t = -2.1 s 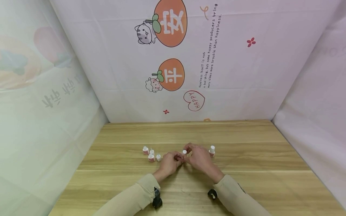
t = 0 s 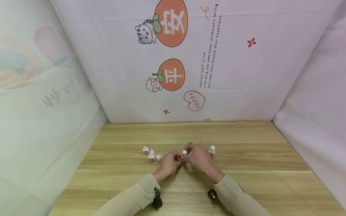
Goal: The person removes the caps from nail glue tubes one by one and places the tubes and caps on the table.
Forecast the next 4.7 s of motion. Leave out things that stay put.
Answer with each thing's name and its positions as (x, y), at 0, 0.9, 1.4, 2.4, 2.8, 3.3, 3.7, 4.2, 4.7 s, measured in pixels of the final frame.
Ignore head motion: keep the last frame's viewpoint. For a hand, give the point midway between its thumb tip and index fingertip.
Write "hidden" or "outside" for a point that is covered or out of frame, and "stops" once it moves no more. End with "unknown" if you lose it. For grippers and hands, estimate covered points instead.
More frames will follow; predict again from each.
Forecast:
small pink nail glue bottle: (183, 159) (183, 159) (183, 159) (184, 159) (183, 159) (178, 161) (176, 162) (172, 164) (167, 164)
white glue cap with brush: (185, 153) (185, 153) (185, 153) (187, 148) (190, 146) (189, 149) (187, 153) (183, 156) (177, 158)
left hand: (186, 160) (187, 159) (186, 159) (187, 160) (186, 161) (181, 163) (178, 165) (175, 166) (169, 167)
right hand: (187, 154) (187, 154) (187, 153) (189, 148) (192, 147) (191, 149) (188, 153) (184, 157) (180, 159)

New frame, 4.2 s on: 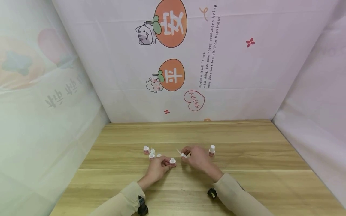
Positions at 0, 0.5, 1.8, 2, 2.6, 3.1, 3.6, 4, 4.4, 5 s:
small pink nail glue bottle: (172, 163) (167, 163) (163, 163) stops
white glue cap with brush: (183, 155) (177, 157) (169, 161) stops
left hand: (175, 165) (169, 166) (165, 165) (165, 166) (163, 167) (164, 170) (166, 171) (170, 173) (176, 173) (187, 172)
right hand: (184, 156) (180, 158) (173, 163) (173, 163) (176, 161) (182, 160) (186, 161) (189, 161) (191, 161) (195, 161)

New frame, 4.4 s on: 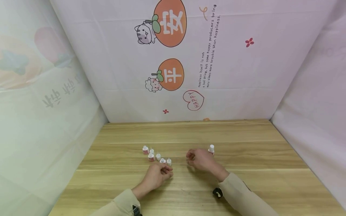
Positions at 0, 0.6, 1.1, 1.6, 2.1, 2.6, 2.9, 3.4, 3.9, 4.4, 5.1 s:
small pink nail glue bottle with white cap: (211, 149) (211, 149) (211, 149) (211, 149) (211, 149) (211, 149) (211, 149) (211, 149) (213, 151) (212, 150) (203, 151)
left hand: (176, 173) (186, 172) (193, 168) (198, 165) (200, 163) (200, 160) (200, 159) (200, 158) stops
right hand: (191, 161) (195, 161) (198, 160) (202, 160) (205, 161) (209, 161) (212, 160) (218, 156) (218, 148) (214, 148) (205, 149)

